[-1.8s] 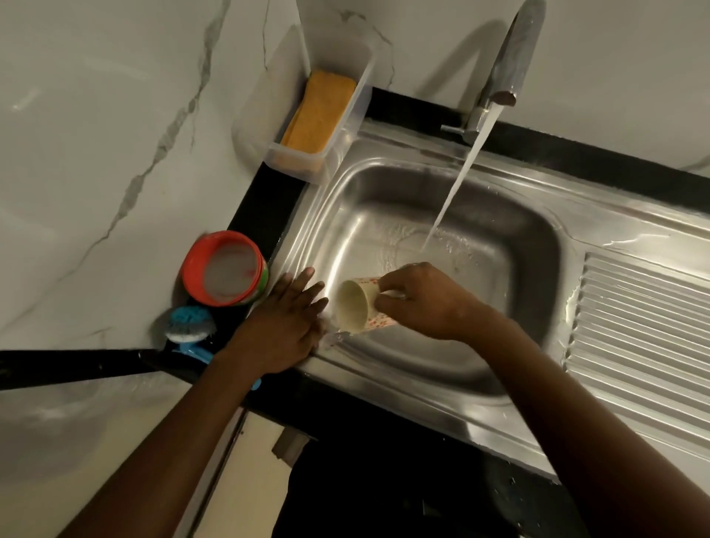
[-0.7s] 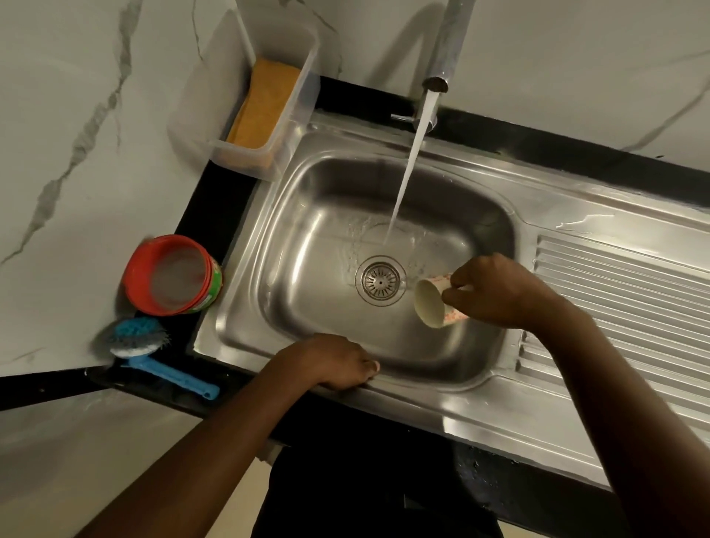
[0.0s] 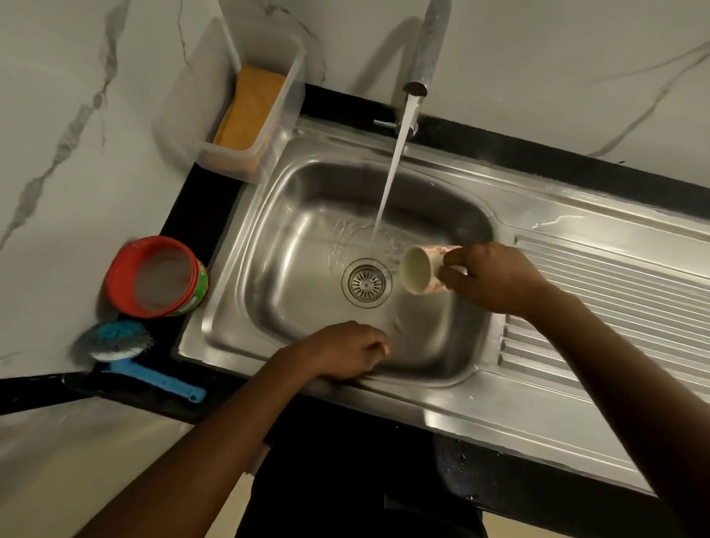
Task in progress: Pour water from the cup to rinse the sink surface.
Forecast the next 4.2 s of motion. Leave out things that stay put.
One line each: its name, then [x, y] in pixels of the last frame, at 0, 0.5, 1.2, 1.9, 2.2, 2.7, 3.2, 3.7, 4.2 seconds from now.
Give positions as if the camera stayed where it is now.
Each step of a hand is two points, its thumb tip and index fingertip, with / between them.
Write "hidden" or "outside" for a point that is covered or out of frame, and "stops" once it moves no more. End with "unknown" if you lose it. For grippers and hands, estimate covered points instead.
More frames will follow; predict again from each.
cream mug with red flowers: [427, 270] [386, 211] [389, 177] [401, 167] [401, 163] [400, 159] [394, 234] [357, 246] [394, 285]
left hand: [386, 347]/[385, 352] [338, 289]/[343, 288] [337, 259]/[342, 263] [346, 251]/[350, 257] [345, 249]/[348, 253] [344, 244]/[347, 248] [332, 251]/[334, 259] [307, 242]/[311, 238] [334, 250]/[339, 250]
right hand: [439, 268]/[441, 271] [413, 221]/[397, 245] [420, 192]/[403, 209] [434, 182]/[411, 198] [435, 181]/[411, 194] [436, 175]/[417, 195] [418, 246]/[406, 266] [372, 250]/[365, 254] [406, 290]/[400, 287]

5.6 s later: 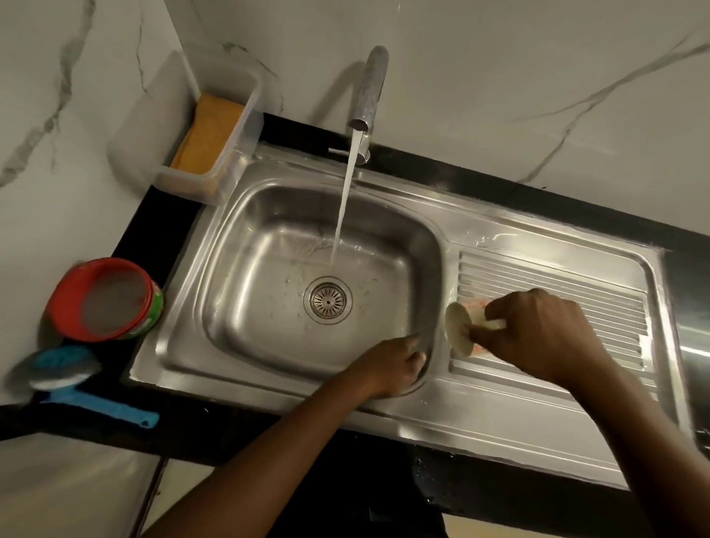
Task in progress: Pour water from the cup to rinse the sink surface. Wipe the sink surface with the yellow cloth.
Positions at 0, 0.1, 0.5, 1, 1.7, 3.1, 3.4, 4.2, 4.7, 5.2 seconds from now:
cream mug with red flowers: [467, 328] [465, 346] [456, 328] [264, 327] [377, 276] [392, 258] [409, 257] [191, 209] [115, 210] [104, 211]
left hand: [424, 352]/[423, 337] [429, 360]/[428, 353] [379, 389]/[375, 395] [250, 351]/[243, 362] [303, 311]/[302, 319] [347, 158]/[363, 146] [343, 164]/[346, 144] [190, 284]/[206, 279] [140, 290]/[158, 283] [147, 285]/[163, 280]
right hand: [465, 320]/[483, 320] [462, 340]/[474, 333] [463, 312]/[486, 346] [270, 330]/[279, 323] [397, 276]/[401, 306] [412, 270]/[400, 294] [427, 264]/[413, 293] [222, 202]/[220, 237] [144, 206]/[152, 238] [130, 204]/[166, 222]

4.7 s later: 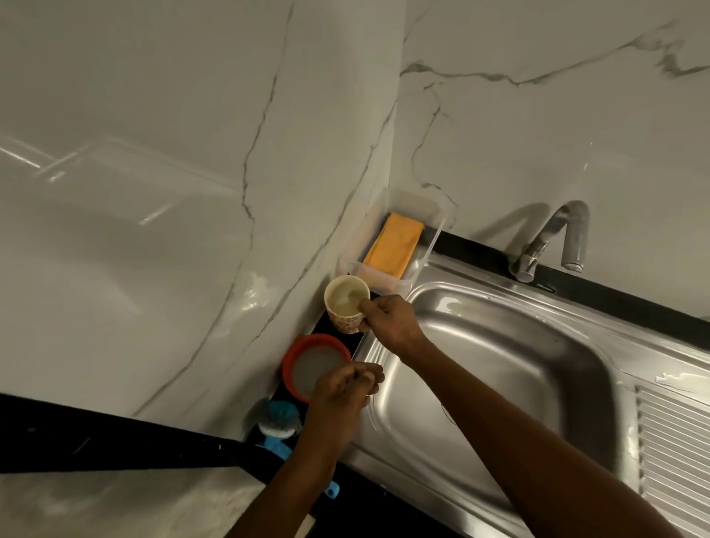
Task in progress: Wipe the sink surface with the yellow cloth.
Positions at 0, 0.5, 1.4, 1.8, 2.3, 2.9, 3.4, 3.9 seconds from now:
yellow cloth: [394, 245] [394, 245] [381, 241] [472, 223] [470, 228] [438, 284] [388, 356] [479, 261]
left hand: [367, 372]/[384, 371] [368, 368]/[382, 367] [381, 347]/[395, 347] [425, 298]/[422, 269] [413, 283]/[414, 276] [420, 269]/[421, 251] [416, 273]/[416, 266] [418, 284]/[425, 247]
right hand: [363, 301]/[360, 326] [357, 299]/[374, 315] [387, 219]/[396, 220] [472, 204]/[476, 202] [483, 253]/[490, 218] [403, 294]/[406, 272] [404, 357]/[391, 337] [468, 274]/[475, 240]

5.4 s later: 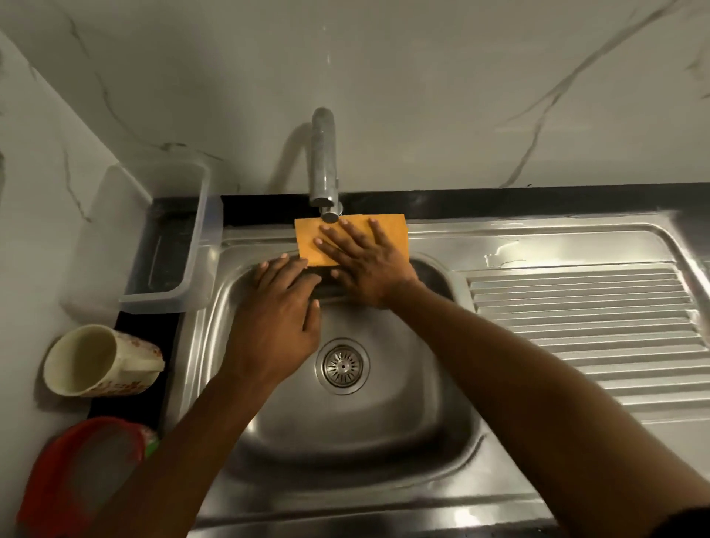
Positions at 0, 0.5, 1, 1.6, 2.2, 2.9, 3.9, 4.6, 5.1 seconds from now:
yellow cloth: [352, 240] [515, 220] [603, 258] [481, 266] [637, 239] [552, 217] [687, 271] outside outside
left hand: [313, 300]/[314, 280] [380, 303]/[378, 283] [423, 311]/[420, 288] [476, 320]/[473, 298] [498, 315]/[487, 298] [505, 316]/[487, 300] [542, 319]/[530, 304] [592, 398]/[576, 371] [630, 482]/[629, 446]
right hand: [335, 273]/[324, 237] [481, 229]/[491, 202] [557, 246]/[585, 236] [475, 291]/[453, 263] [654, 255]/[643, 259] [533, 218]/[528, 190] [670, 262]/[677, 239] outside outside

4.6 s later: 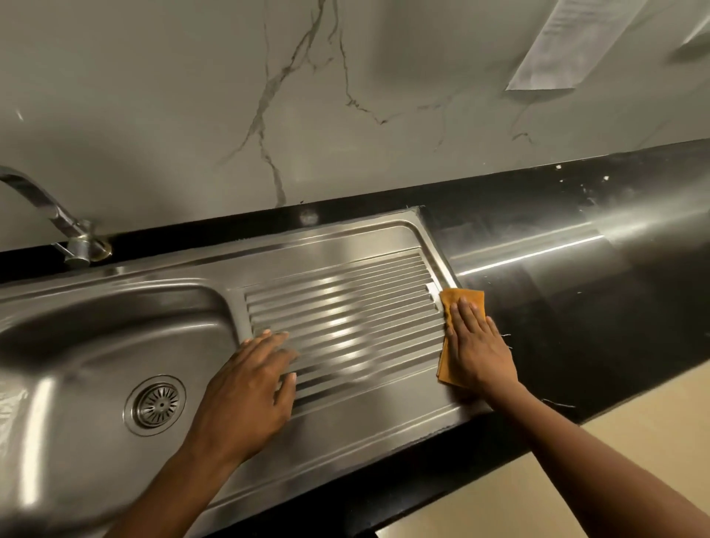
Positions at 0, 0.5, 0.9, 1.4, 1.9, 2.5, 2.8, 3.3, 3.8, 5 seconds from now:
yellow cloth: [461, 334] [470, 384] [408, 412] [503, 310] [482, 289] [485, 298] [528, 366] [552, 372] [527, 348] [499, 306]
left hand: [291, 377]/[298, 356] [308, 439]/[318, 409] [334, 478]/[345, 444] [420, 420]/[413, 393] [412, 411]/[402, 387] [435, 429]/[428, 403] [456, 424]/[449, 398] [470, 434]/[465, 407] [451, 427]/[444, 399] [438, 429]/[431, 402]
right hand: [451, 332]/[459, 303] [448, 394]/[461, 370] [403, 414]/[408, 422] [528, 289]/[489, 296] [489, 278]/[474, 275] [484, 314]/[472, 284] [529, 385]/[513, 350] [580, 366]/[542, 354] [551, 353]/[526, 330] [480, 320]/[471, 285]

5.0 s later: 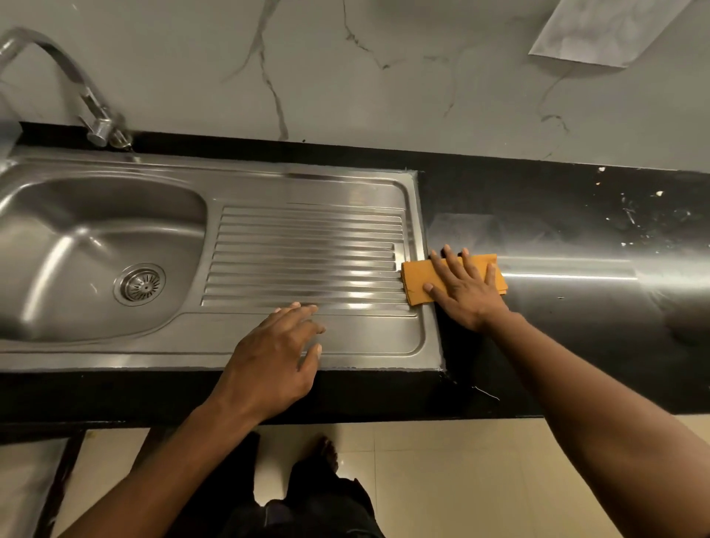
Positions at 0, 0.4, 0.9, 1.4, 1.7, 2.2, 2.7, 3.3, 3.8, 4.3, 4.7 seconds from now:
yellow cloth: [454, 278] [470, 344] [356, 379] [168, 389] [314, 358] [301, 313] [201, 330] [360, 302] [377, 279] [378, 286] [314, 280]
left hand: [318, 346]/[326, 325] [312, 350]/[323, 329] [232, 351]/[251, 329] [174, 330]/[192, 310] [179, 316]/[195, 298] [159, 307]/[177, 292] [160, 303]/[177, 288] [194, 284]/[208, 271] [210, 282]/[226, 270] [224, 278]/[238, 264] [186, 268]/[200, 254]
right hand: [428, 286]/[433, 252] [443, 350]/[465, 312] [325, 370]/[378, 356] [120, 411]/[134, 369] [302, 371]/[305, 334] [273, 311]/[308, 286] [150, 358]/[162, 325] [354, 311]/[355, 289] [390, 255]/[398, 255] [358, 276]/[385, 247] [290, 268]/[329, 249]

